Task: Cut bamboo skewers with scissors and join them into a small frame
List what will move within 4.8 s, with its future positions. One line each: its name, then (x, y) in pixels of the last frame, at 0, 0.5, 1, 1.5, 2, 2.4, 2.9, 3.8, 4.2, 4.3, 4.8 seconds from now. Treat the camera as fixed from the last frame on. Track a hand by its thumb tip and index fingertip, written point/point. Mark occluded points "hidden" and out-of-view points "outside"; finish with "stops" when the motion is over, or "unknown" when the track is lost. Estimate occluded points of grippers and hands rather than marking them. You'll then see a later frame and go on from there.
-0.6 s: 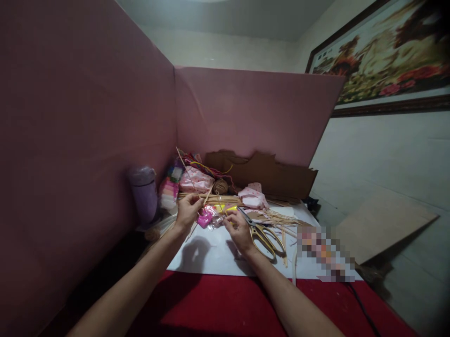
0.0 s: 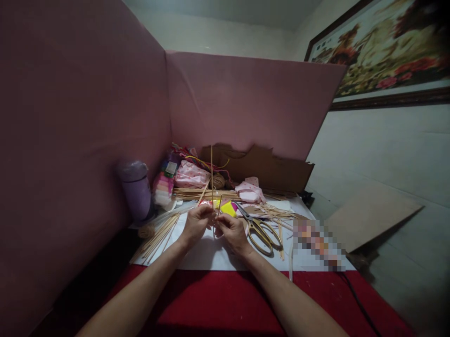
gold-handled scissors: (256, 227) (256, 227) (256, 227) (256, 227) (256, 227) (256, 227) (250, 223) (253, 219) (251, 235) stops
long bamboo skewer: (212, 185) (217, 186) (213, 186) (212, 185) (215, 187) (214, 186) (211, 191) (206, 193) (217, 206) (218, 208) (218, 217)
short bamboo skewer piece: (219, 210) (217, 211) (214, 212) (211, 212) (214, 213) (213, 213) (211, 219) (207, 222) (208, 232) (208, 232) (195, 247)
left hand: (217, 214)/(214, 216) (218, 216)/(216, 217) (218, 217)/(213, 219) (217, 200)/(217, 202) (220, 202)/(218, 208) (218, 209)/(217, 215) (216, 208)/(216, 213) (214, 205)/(212, 211) (219, 215)/(216, 224) (219, 216)/(215, 226) (219, 223)/(217, 231)
right hand: (215, 221)/(213, 225) (214, 221)/(213, 225) (213, 222)/(211, 227) (214, 226)/(213, 231) (214, 226)/(216, 232) (213, 225)/(212, 231) (255, 230)/(255, 226) (244, 227)/(251, 218) (248, 251)/(248, 240) (249, 250)/(248, 241) (243, 244)/(245, 240)

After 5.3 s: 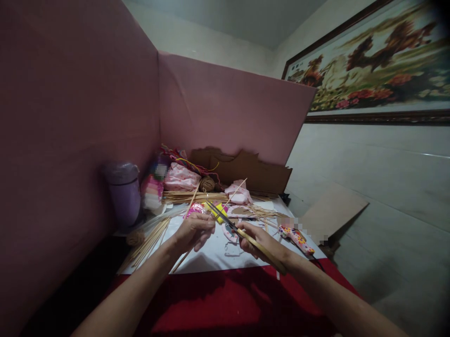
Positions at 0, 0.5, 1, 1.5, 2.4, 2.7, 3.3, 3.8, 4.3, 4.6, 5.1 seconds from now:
gold-handled scissors: (240, 232) (240, 235) (240, 236) (236, 238) (238, 240) (239, 242) (245, 221) hidden hidden hidden (247, 226)
long bamboo skewer: (214, 219) (213, 221) (215, 217) (213, 216) (214, 216) (215, 216) (207, 208) (214, 210) (217, 216) (217, 218) (209, 217)
short bamboo skewer piece: (190, 249) hidden hidden hidden (189, 242) (191, 242) (191, 238) hidden hidden hidden hidden
left hand: (214, 225)/(213, 231) (214, 225)/(211, 232) (217, 219)/(215, 227) (216, 216)/(211, 227) (214, 221)/(204, 227) (214, 226)/(202, 228) (208, 208)/(206, 215) (216, 213)/(209, 223) (214, 219)/(209, 224) (214, 219)/(211, 221) (214, 215)/(204, 227)
right hand: (243, 241)/(236, 238) (237, 242)/(233, 240) (230, 245)/(233, 241) (229, 251)/(230, 240) (227, 256)/(233, 243) (230, 260)/(234, 244) (246, 223)/(248, 220) (230, 212)/(227, 204) (224, 216)/(226, 214) (223, 217)/(229, 219) (222, 211)/(225, 217)

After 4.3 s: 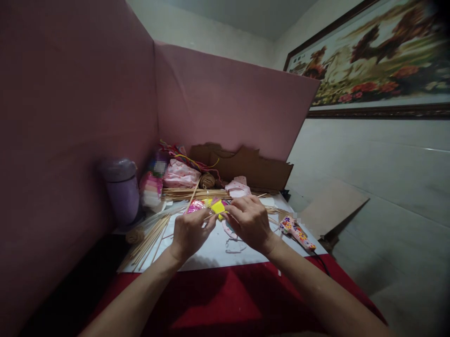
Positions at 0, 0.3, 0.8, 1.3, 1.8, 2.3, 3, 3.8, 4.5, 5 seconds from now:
long bamboo skewer: hidden hidden hidden hidden hidden (207, 195) (199, 184) (212, 184) (210, 186) (205, 187)
right hand: (224, 213)/(226, 211) (223, 214)/(230, 216) (222, 208)/(226, 214) (244, 201)/(240, 202) (254, 205)/(251, 207) (207, 201)/(204, 204) (198, 187)/(196, 191) (210, 220)/(209, 224) (207, 226)/(205, 230) (209, 230)/(205, 234)

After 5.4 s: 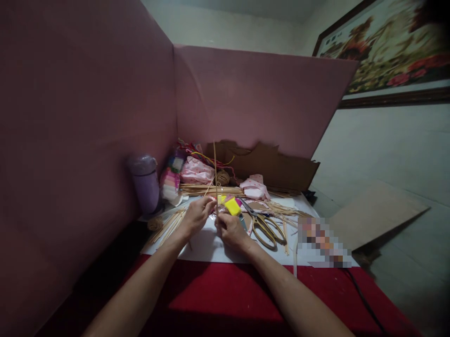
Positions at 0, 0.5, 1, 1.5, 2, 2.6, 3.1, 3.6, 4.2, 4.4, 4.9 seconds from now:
gold-handled scissors: (261, 223) (261, 223) (261, 223) (261, 223) (261, 223) (261, 223) (261, 223) (257, 217) (274, 232) (269, 230) (266, 227)
long bamboo skewer: (216, 184) (216, 184) (221, 182) (218, 181) (219, 184) (220, 183) (221, 187) (220, 188) (234, 201) (237, 201) (241, 202)
short bamboo skewer piece: (213, 205) (179, 220) hidden hidden hidden hidden hidden hidden hidden hidden hidden
short bamboo skewer piece: hidden hidden (222, 203) (219, 206) (219, 208) (220, 210) (220, 216) (219, 218) (219, 230) hidden hidden
left hand: (213, 205)/(213, 212) (181, 233)/(186, 237) (228, 191)/(227, 189) (224, 196)/(225, 200) (225, 198)/(225, 203) (224, 198)/(226, 200) (224, 198)/(224, 204) (224, 198)/(224, 203) (236, 205)/(235, 214) (238, 207)/(237, 216) (239, 210)/(238, 219)
right hand: (221, 225)/(217, 229) (221, 224)/(219, 228) (223, 226)/(220, 228) (222, 226)/(220, 229) (218, 224)/(219, 228) (219, 225)/(223, 229) (227, 222)/(227, 225) (262, 224)/(262, 213) (265, 242)/(271, 235) (259, 238)/(265, 235) (256, 234)/(261, 230)

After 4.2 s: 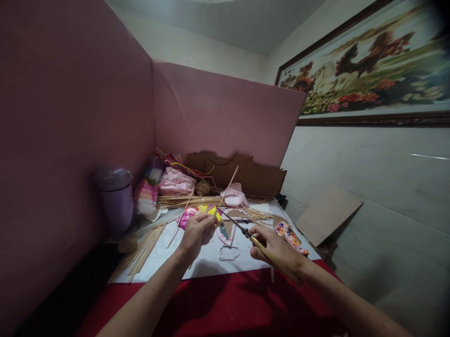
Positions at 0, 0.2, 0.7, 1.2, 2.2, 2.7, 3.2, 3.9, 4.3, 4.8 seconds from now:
gold-handled scissors: (252, 239) (248, 237) (245, 234) (244, 233) (241, 235) (244, 240) (244, 241) (244, 243) (244, 244) (246, 238)
long bamboo skewer: (216, 212) (219, 212) (222, 212) (222, 213) (219, 213) (220, 218) (219, 219) (219, 221) (218, 220) (206, 214)
left hand: (218, 215)/(217, 224) (219, 218)/(219, 226) (221, 220)/(220, 229) (221, 221)/(220, 229) (216, 219)/(213, 235) (216, 224)/(214, 233) (216, 223)/(214, 230) (217, 224)/(217, 226) (217, 224)/(218, 224) (210, 216)/(210, 222)
right hand: (246, 250)/(251, 242) (240, 246)/(245, 242) (237, 243)/(241, 238) (236, 244)/(240, 238) (231, 243)/(238, 245) (233, 250)/(244, 250) (233, 247)/(241, 250) (232, 249)/(238, 251) (232, 246)/(242, 252) (233, 240)/(238, 240)

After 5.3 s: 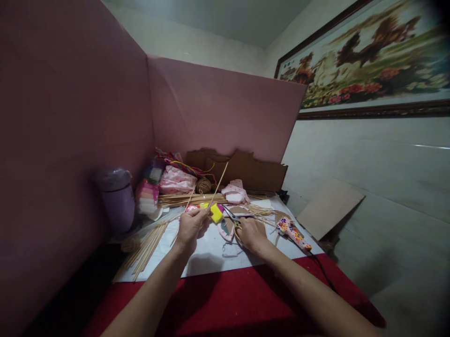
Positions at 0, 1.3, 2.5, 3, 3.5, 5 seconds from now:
gold-handled scissors: (237, 226) hidden (245, 230) stops
long bamboo skewer: (209, 207) (220, 220) (164, 213) hidden hidden hidden
long bamboo skewer: (186, 209) (186, 209) (186, 209) (186, 209) (189, 213) (219, 196)
left hand: (212, 207)/(211, 217) (218, 218)/(212, 232) (173, 212)/(172, 215) (167, 222)/(160, 223) (188, 223)/(185, 225) (210, 235)/(210, 238)
right hand: (240, 226)/(242, 227) (225, 218)/(228, 221) (210, 223)/(208, 226) (211, 229)/(209, 232) (210, 229)/(208, 234) (209, 220)/(208, 224)

